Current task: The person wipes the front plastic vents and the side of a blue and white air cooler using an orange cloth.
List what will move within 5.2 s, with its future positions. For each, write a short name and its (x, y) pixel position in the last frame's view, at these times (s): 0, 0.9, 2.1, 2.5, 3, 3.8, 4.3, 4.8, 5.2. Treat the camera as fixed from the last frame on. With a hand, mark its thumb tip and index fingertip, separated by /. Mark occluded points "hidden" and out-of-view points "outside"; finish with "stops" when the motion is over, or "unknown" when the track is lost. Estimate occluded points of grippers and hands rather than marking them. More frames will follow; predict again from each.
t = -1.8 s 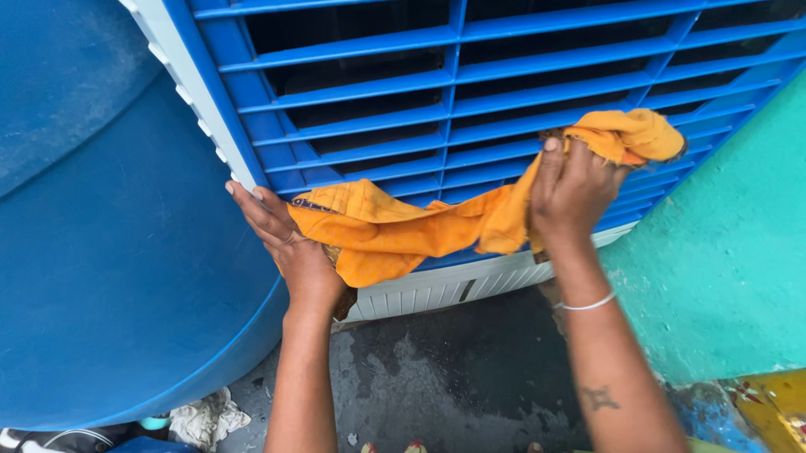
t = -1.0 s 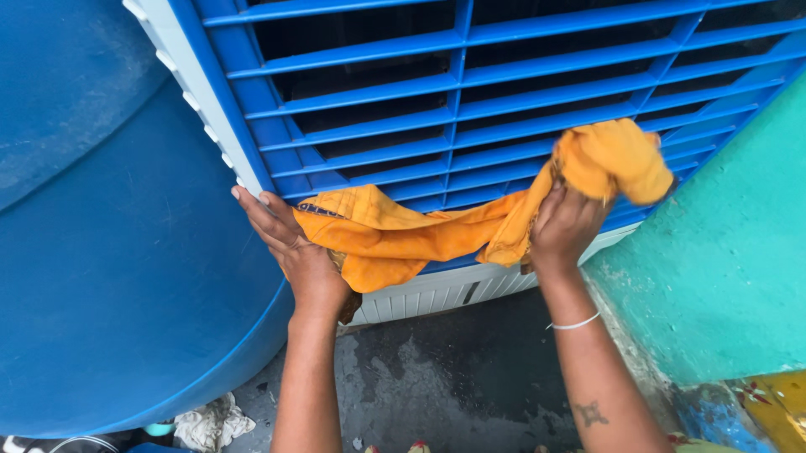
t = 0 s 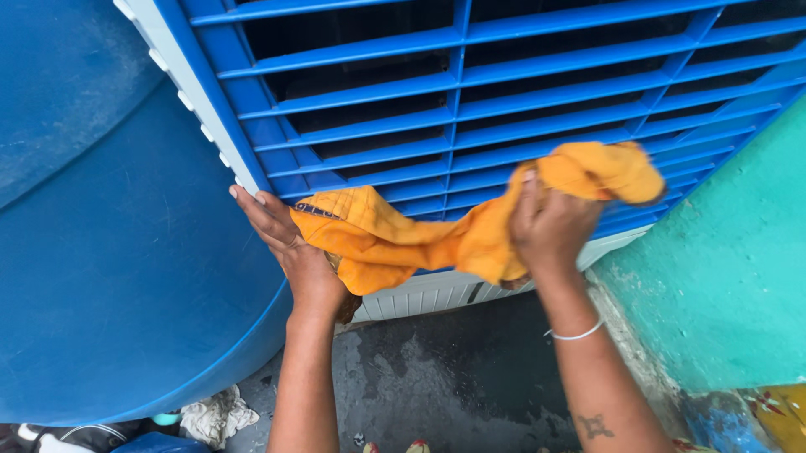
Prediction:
orange cloth: (472, 235) (440, 245) (489, 245) (480, 226) (445, 228) (454, 233) (472, 234) (466, 237) (452, 240)
left hand: (334, 214)/(248, 195) (338, 219)/(263, 197) (331, 226)/(258, 196) (357, 223)/(255, 198) (325, 226)/(246, 196) (334, 219)/(248, 196) (352, 219)/(258, 197) (329, 222)/(253, 190) (345, 217)/(250, 195)
right hand: (532, 172)/(544, 171) (470, 173)/(488, 155) (580, 178)/(585, 152) (607, 161)/(603, 142) (479, 174)/(476, 151) (495, 175)/(499, 147) (553, 190)/(579, 159) (513, 182)/(524, 171) (487, 186)/(504, 165)

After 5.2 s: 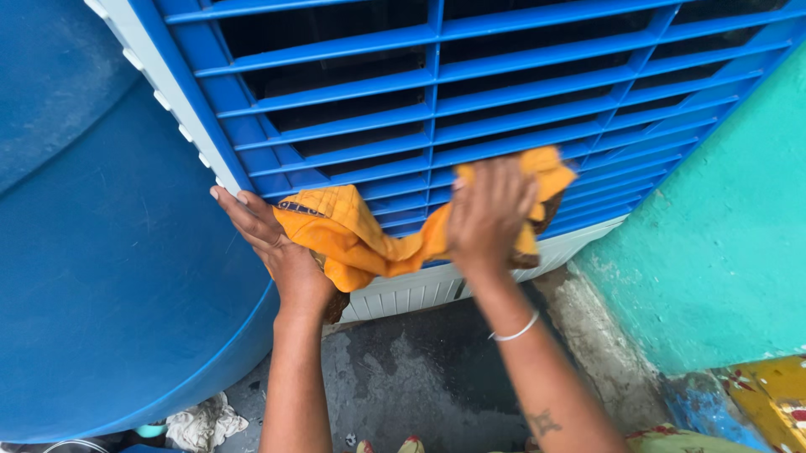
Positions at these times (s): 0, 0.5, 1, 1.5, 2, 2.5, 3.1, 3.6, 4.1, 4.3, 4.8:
orange cloth: (431, 234) (484, 215) (416, 219) (459, 214) (415, 215) (467, 202) (473, 206) (462, 189) (430, 185) (423, 190) (433, 176)
left hand: (325, 216)/(225, 197) (298, 238)/(217, 195) (313, 225)/(225, 196) (331, 220)/(229, 201) (295, 238)/(220, 199) (323, 221)/(226, 198) (313, 224)/(231, 194) (300, 234)/(224, 195) (305, 234)/(227, 191) (321, 227)/(224, 200) (306, 228)/(222, 192)
right hand: (463, 179)/(479, 158) (629, 128)/(645, 113) (436, 147)/(440, 130) (506, 126)/(517, 119) (419, 113)/(448, 88) (549, 85)/(563, 80) (562, 87)/(577, 80) (635, 96)/(650, 60) (458, 58)/(475, 81) (435, 92)/(456, 71) (478, 61)/(499, 53)

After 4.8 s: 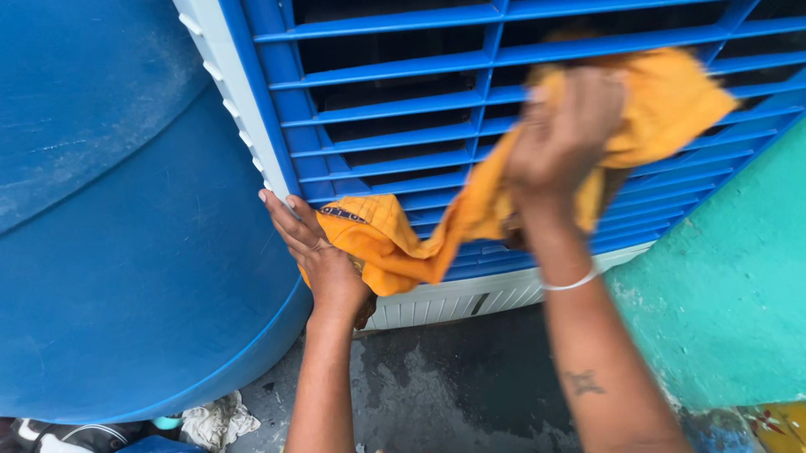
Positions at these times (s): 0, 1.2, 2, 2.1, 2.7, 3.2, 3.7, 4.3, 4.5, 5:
orange cloth: (481, 195) (443, 172) (427, 178) (409, 179) (434, 183) (408, 198) (413, 209) (403, 211) (377, 227) (310, 256)
left hand: (347, 236)/(280, 197) (351, 233)/(281, 201) (347, 226)/(280, 194) (361, 230)/(279, 200) (358, 227)/(277, 198) (366, 227)/(275, 202) (350, 235)/(280, 193) (360, 234)/(276, 199) (359, 236)/(287, 191) (268, 334)/(269, 283)
right hand: (538, 90)/(555, 83) (324, 128)/(337, 102) (342, 165)/(331, 122) (372, 180)/(357, 137) (355, 167)/(363, 130) (329, 175)/(335, 139) (406, 205)/(407, 166) (408, 196)/(404, 162) (363, 239)/(349, 218) (290, 241)/(266, 218)

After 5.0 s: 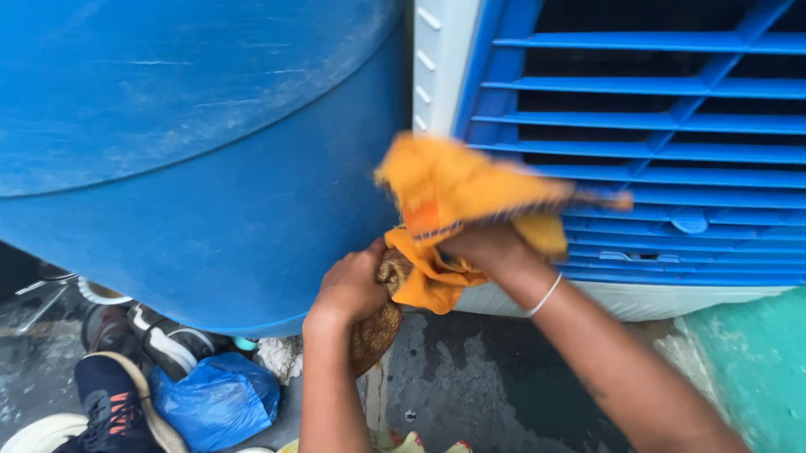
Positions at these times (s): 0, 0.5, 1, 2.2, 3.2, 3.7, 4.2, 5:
orange cloth: (441, 220) (442, 185) (432, 202) hidden (518, 13) (442, 248) (467, 154) (428, 256)
left hand: (379, 284)/(386, 237) (367, 284)/(378, 231) (363, 282)/(379, 230) unknown
right hand: (434, 201)/(421, 175) (432, 148)/(408, 104) (418, 189)/(419, 140) (665, 216)/(711, 185) (671, 219)/(714, 189) (681, 219)/(725, 187) (680, 222)/(725, 190) (679, 213)/(724, 181)

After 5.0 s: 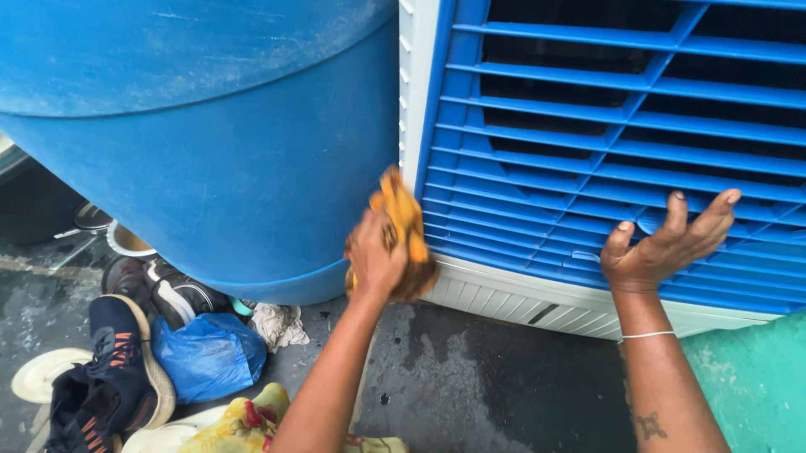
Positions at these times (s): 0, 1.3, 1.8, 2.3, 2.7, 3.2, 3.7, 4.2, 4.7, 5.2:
orange cloth: (397, 237) (376, 232) (421, 161) (411, 234) (416, 139) (436, 86) (412, 211) (401, 73) (403, 235) (442, 101)
left hand: (398, 228)/(386, 199) (391, 248)/(378, 211) (457, 183)/(416, 145) (420, 232)/(404, 209) (429, 143)/(403, 111) (450, 82)/(415, 48) (413, 199)/(395, 174) (410, 49)/(392, 31) (402, 219)/(391, 208) (469, 109)/(432, 87)
right hand: (630, 219)/(673, 192) (625, 220)/(671, 194) (631, 223)/(686, 196) (631, 220)/(682, 193) (628, 222)/(680, 195) (631, 221)/(687, 196) stops

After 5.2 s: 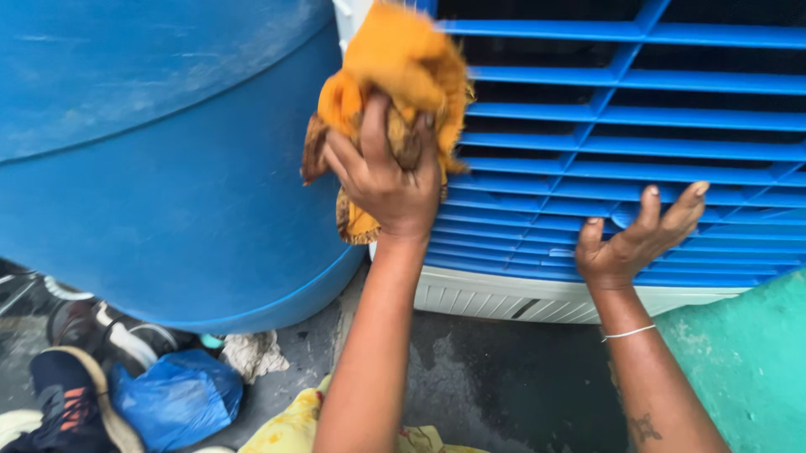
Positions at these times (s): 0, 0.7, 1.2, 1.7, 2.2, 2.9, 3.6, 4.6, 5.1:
orange cloth: (390, 111) (390, 266) (383, 122) (381, 221) (365, 61) (378, 206) (394, 218) (431, 213) (591, 267)
left hand: (421, 117)/(377, 97) (399, 254)/(368, 235) (405, 115)/(365, 94) (392, 208)/(363, 186) (346, 9)/outside (380, 196)/(353, 184) (410, 210)/(374, 194) (459, 205)/(428, 190) (587, 256)/(587, 218)
right hand: (597, 215)/(654, 186) (599, 215)/(653, 186) (600, 214)/(655, 184) (601, 212)/(656, 182) (600, 211)/(658, 181) (604, 214)/(662, 185) (607, 214)/(665, 185) (604, 213)/(662, 185) (573, 321)/(623, 254)

